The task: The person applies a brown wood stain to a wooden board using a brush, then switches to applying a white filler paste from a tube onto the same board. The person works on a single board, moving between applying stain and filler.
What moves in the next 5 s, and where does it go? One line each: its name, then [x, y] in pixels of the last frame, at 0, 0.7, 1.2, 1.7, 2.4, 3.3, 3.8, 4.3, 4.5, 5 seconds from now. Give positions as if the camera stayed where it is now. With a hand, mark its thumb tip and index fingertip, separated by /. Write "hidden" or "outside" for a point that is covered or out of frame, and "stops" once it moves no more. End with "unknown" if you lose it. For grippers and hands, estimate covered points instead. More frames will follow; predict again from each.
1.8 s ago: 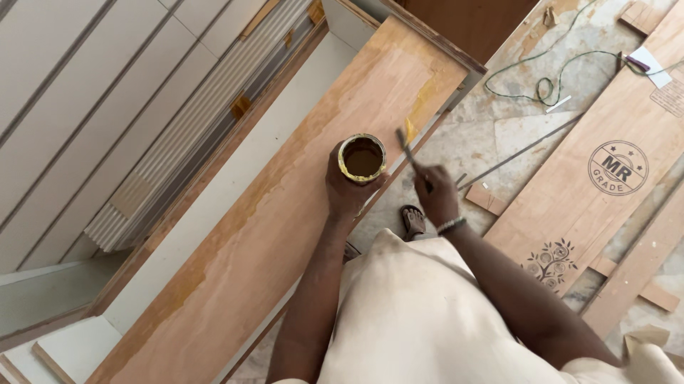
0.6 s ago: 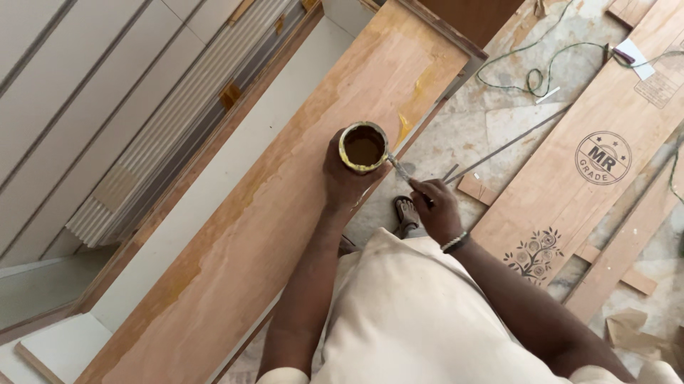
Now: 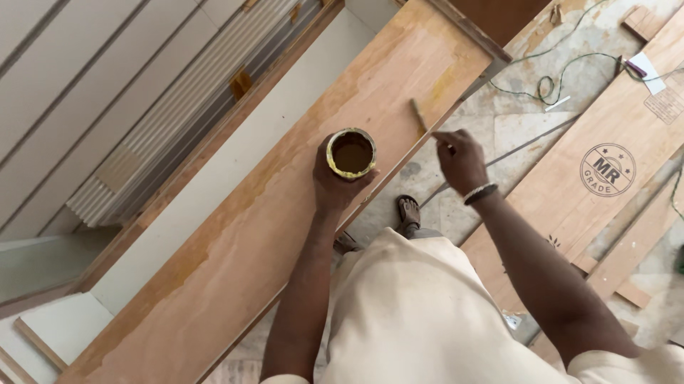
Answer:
small open can with yellow-crusted rim: [351, 155] [352, 154] [351, 154] [352, 155] [329, 196] stops
thin flat applicator stick: [425, 125] [446, 116] [402, 152] [425, 146] [409, 183] [345, 196] [354, 201] [363, 203] [359, 210] [366, 214]
left hand: [377, 170]/[341, 136] [379, 171]/[343, 136] [377, 172]/[339, 136] [379, 177]/[340, 136] [362, 209]/[322, 178] [349, 222]/[312, 184] [346, 226]/[309, 187] [347, 223]/[311, 186] stops
right hand: [441, 142]/[435, 135] [452, 136]/[453, 126] [404, 176]/[407, 164] [428, 168]/[430, 157] [437, 210]/[425, 196] [359, 192]/[359, 194] [372, 210]/[370, 195] [381, 221]/[373, 218] [378, 228]/[364, 234] [383, 221]/[374, 235]

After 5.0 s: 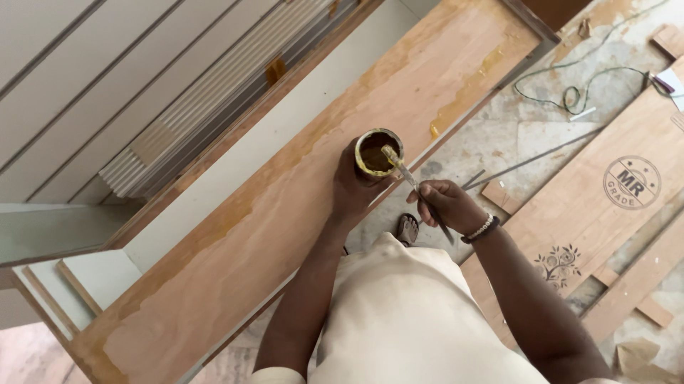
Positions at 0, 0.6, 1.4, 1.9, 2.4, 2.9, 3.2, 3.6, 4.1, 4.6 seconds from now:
small open can with yellow-crusted rim: [378, 155] [379, 156] [364, 166] [364, 168] [365, 167] [365, 166] [365, 167] [346, 191] stops
thin flat applicator stick: [409, 179] [430, 160] [469, 122] [519, 62] [483, 89] [446, 134] [429, 149] [402, 193] [428, 153] [392, 213]
left hand: [397, 175]/[369, 140] [398, 178]/[365, 140] [383, 191]/[354, 152] [383, 190]/[355, 151] [383, 187]/[356, 150] [382, 188]/[355, 151] [378, 192]/[351, 153] [360, 217]/[335, 176] [363, 216]/[336, 177] [369, 215]/[339, 177]
right hand: [426, 186]/[415, 201] [440, 167]/[436, 186] [473, 140]/[471, 146] [519, 92]/[520, 87] [496, 107]/[491, 114] [460, 150]/[454, 156] [438, 166]/[434, 162] [406, 214]/[411, 199] [435, 173]/[435, 161] [401, 229]/[402, 217]

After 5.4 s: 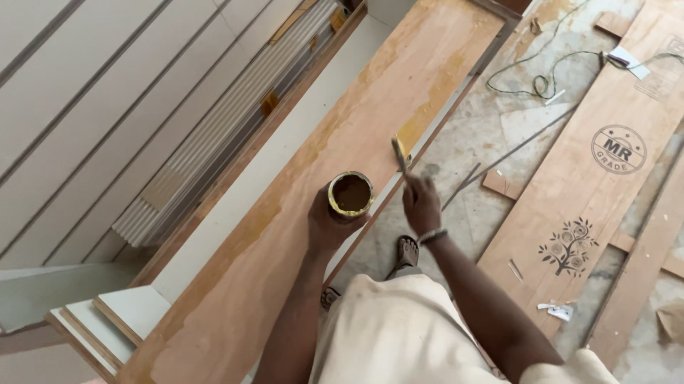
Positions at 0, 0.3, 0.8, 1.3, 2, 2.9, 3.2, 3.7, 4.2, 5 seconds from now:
small open can with yellow-crusted rim: [351, 195] [349, 194] [349, 193] [347, 192] [317, 220] [319, 221] [320, 221] [319, 220] [302, 251] [295, 254]
thin flat applicator stick: [403, 164] [424, 176] [392, 165] [422, 177] [369, 219] [397, 156] [377, 186] [383, 203] [358, 213] [323, 231]
left hand: [369, 214]/[342, 183] [368, 214]/[343, 183] [368, 214]/[342, 183] [367, 216]/[341, 185] [339, 236]/[310, 208] [339, 238]/[309, 208] [338, 239]/[309, 210] [339, 240]/[307, 210] [324, 272]/[292, 242] [317, 275]/[285, 242]
right hand: [407, 186]/[406, 174] [426, 187]/[424, 178] [410, 178]/[403, 170] [418, 191]/[416, 181] [386, 237]/[381, 227] [418, 169]/[408, 161] [394, 198]/[387, 189] [399, 226]/[394, 217] [371, 229]/[367, 219] [352, 245]/[351, 224]

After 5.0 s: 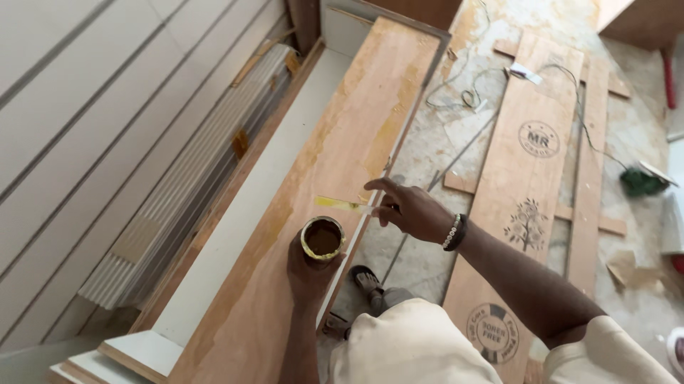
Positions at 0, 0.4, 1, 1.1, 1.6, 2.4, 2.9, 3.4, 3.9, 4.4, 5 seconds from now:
thin flat applicator stick: [348, 205] [360, 209] [371, 208] [331, 242] [352, 235] [352, 251] [365, 221] [379, 205] [388, 173] [374, 218] [384, 175]
right hand: [377, 209]/[371, 194] [390, 195]/[376, 194] [332, 245]/[330, 245] [337, 237]/[331, 239] [377, 245]/[372, 242] [371, 263]/[361, 266] [376, 240]/[368, 240] [390, 218]/[387, 211] [398, 183]/[397, 178] [381, 234]/[381, 228] [394, 186]/[391, 181]

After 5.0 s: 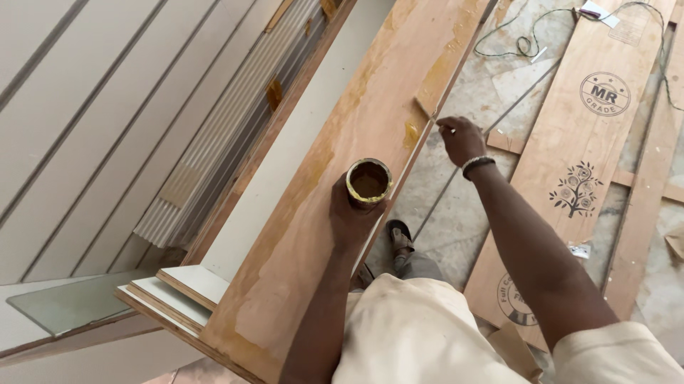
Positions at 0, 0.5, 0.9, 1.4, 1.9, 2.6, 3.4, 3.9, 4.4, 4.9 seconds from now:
small open can with yellow-crusted rim: [369, 182] [368, 182] [355, 203] [357, 203] [357, 203] [357, 203] [321, 269] [322, 274] stops
thin flat applicator stick: [431, 115] [408, 181] [427, 123] [401, 160] [428, 124] [395, 175] [421, 135] [378, 204] [405, 253] [373, 220]
left hand: [386, 200]/[354, 172] [386, 200]/[353, 173] [374, 219]/[343, 190] [378, 216]/[346, 189] [379, 216]/[344, 188] [380, 216]/[345, 188] [348, 278]/[310, 254] [346, 285]/[310, 261] [343, 293]/[310, 263] [343, 295]/[310, 264]
right hand: [441, 127]/[438, 123] [415, 198]/[416, 191] [439, 141]/[439, 135] [413, 176]/[411, 168] [439, 145]/[439, 139] [404, 191]/[403, 182] [432, 146]/[430, 142] [395, 211]/[391, 207] [405, 257]/[404, 253] [392, 230]/[387, 224]

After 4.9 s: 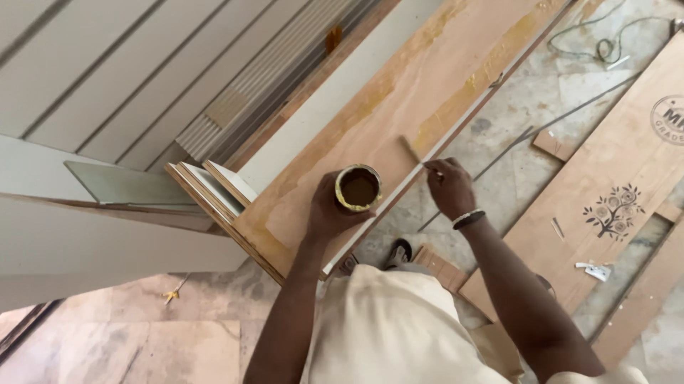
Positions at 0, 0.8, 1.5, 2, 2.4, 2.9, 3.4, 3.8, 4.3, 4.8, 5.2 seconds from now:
small open can with yellow-crusted rim: [358, 189] [358, 184] [353, 185] [338, 197] [338, 196] [338, 197] [342, 194] [337, 190] [329, 188] [319, 207] [319, 207]
thin flat applicator stick: [417, 157] [442, 134] [405, 170] [390, 199] [347, 194] [367, 194] [373, 208] [349, 208] [362, 195] [406, 192] [403, 209]
left hand: [374, 212]/[352, 175] [377, 208]/[351, 172] [363, 215]/[343, 179] [347, 221]/[329, 186] [347, 223]/[329, 184] [348, 226]/[329, 184] [354, 218]/[338, 180] [357, 220]/[340, 183] [346, 217]/[334, 177] [333, 234]/[315, 195] [334, 234]/[315, 197]
right hand: [433, 170]/[429, 164] [446, 151]/[448, 146] [410, 187]/[411, 184] [417, 216]/[407, 205] [363, 186]/[371, 190] [386, 211]/[387, 193] [391, 228]/[382, 222] [370, 223]/[366, 217] [375, 219]/[374, 203] [413, 207]/[411, 199] [410, 224]/[410, 216]

